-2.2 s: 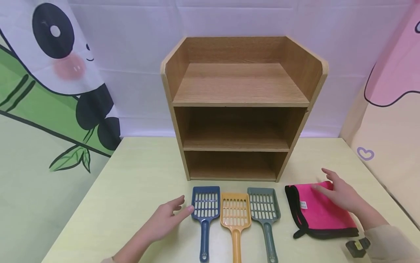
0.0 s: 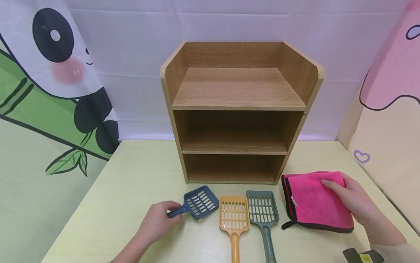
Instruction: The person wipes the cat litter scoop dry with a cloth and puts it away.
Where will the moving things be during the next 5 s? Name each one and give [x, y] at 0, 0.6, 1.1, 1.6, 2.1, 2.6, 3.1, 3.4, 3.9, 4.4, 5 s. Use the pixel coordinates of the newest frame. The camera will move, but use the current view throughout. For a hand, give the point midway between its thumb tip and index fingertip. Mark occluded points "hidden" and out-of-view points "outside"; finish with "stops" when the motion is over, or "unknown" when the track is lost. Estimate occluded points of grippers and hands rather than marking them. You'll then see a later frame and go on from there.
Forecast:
blue litter scoop: [196, 205] [194, 198] [205, 188] [232, 184] [243, 180] [244, 180] [241, 184] [241, 186] [241, 203] [250, 206] [248, 196]
pink cloth with black trim: [316, 202] [315, 196] [307, 186] [295, 182] [274, 179] [270, 182] [267, 186] [270, 184] [258, 187] [244, 183] [253, 175]
left hand: [177, 211] [171, 203] [179, 195] [200, 189] [214, 184] [218, 183] [216, 187] [214, 190] [214, 199] [225, 198] [222, 192]
right hand: [316, 181] [316, 177] [310, 165] [291, 158] [266, 166] [261, 172] [256, 177] [258, 175] [250, 187] [239, 189] [248, 183]

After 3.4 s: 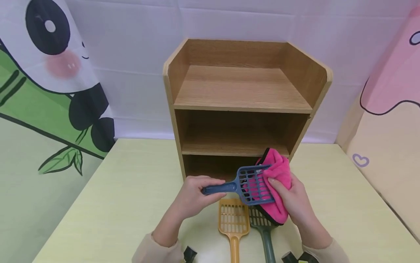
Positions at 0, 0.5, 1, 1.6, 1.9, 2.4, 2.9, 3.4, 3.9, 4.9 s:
blue litter scoop: [245, 186] [246, 202] [255, 204] [253, 194] [251, 190] [247, 189] [247, 182] [250, 176] [249, 169] [265, 171]
pink cloth with black trim: [276, 183] [265, 186] [250, 183] [259, 175] [274, 177] [274, 181] [273, 179] [277, 182] [276, 181] [268, 187]
left hand: [220, 190] [220, 198] [230, 197] [227, 192] [224, 189] [221, 188] [222, 183] [223, 179] [226, 176] [246, 188]
right hand: [262, 175] [255, 186] [243, 188] [252, 182] [260, 176] [261, 173] [260, 170] [264, 169] [273, 159] [265, 172]

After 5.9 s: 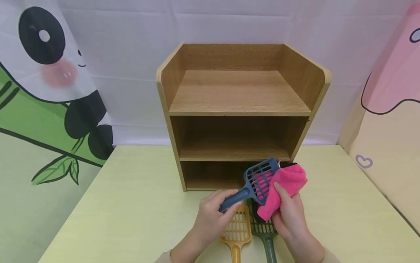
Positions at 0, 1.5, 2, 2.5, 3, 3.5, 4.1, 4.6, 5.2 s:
blue litter scoop: [256, 186] [248, 186] [252, 193] [251, 197] [248, 201] [256, 226] [260, 224] [253, 210] [260, 224]
pink cloth with black trim: [278, 188] [277, 189] [277, 193] [276, 197] [280, 184] [259, 204] [260, 201] [271, 191] [260, 200]
left hand: [233, 198] [223, 195] [223, 199] [224, 202] [220, 204] [230, 219] [232, 218] [225, 208] [232, 216]

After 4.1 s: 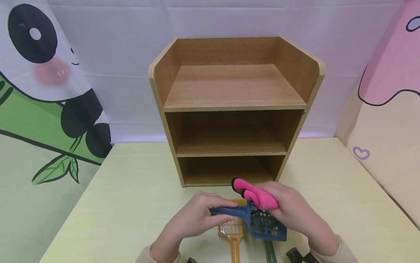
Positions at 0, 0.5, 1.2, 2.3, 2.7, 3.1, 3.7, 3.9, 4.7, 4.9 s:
blue litter scoop: [256, 218] [249, 205] [256, 218] [249, 193] [247, 190] [242, 194] [245, 196] [247, 195] [239, 193] [240, 192]
pink cloth with black trim: [257, 196] [267, 186] [257, 195] [280, 177] [292, 172] [262, 183] [271, 185] [270, 183] [262, 181] [263, 181]
left hand: [229, 213] [221, 204] [229, 211] [220, 196] [217, 194] [221, 196] [228, 200] [225, 200] [223, 195] [225, 196]
right hand: [247, 199] [258, 190] [246, 199] [270, 170] [281, 168] [248, 193] [250, 196] [254, 194] [242, 193] [243, 191]

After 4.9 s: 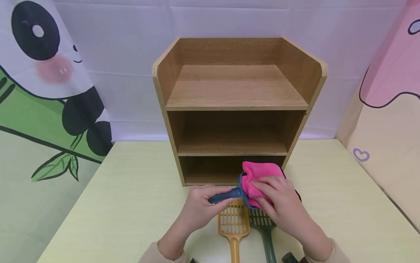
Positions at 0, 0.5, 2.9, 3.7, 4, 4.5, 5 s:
blue litter scoop: [241, 192] [245, 185] [260, 181] [257, 176] [256, 177] [258, 182] [260, 174]
pink cloth with black trim: [264, 181] [268, 176] [281, 183] [278, 187] [270, 192] [279, 185] [280, 177]
left hand: [226, 196] [223, 189] [240, 196] [236, 190] [237, 193] [240, 196] [244, 189]
right hand: [244, 191] [260, 180] [273, 169] [276, 166] [264, 171] [276, 168] [274, 163]

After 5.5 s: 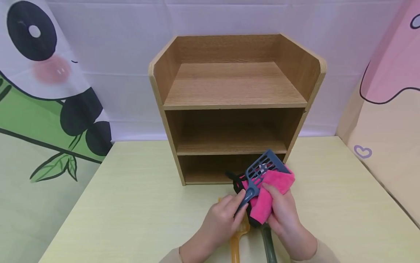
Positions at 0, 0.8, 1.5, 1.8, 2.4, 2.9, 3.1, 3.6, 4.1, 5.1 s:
blue litter scoop: [259, 180] [256, 183] [258, 180] [256, 182] [257, 188] [259, 191] [258, 191] [251, 190] [247, 185] [244, 184]
pink cloth with black trim: [266, 194] [281, 182] [267, 193] [272, 187] hidden hidden hidden [283, 194] [281, 188] [266, 179]
left hand: [241, 197] [237, 198] [240, 197] [238, 198] [227, 197] [230, 199] [229, 198] [224, 195] [218, 190] [224, 188]
right hand: [263, 175] [277, 167] [263, 175] [270, 170] unknown

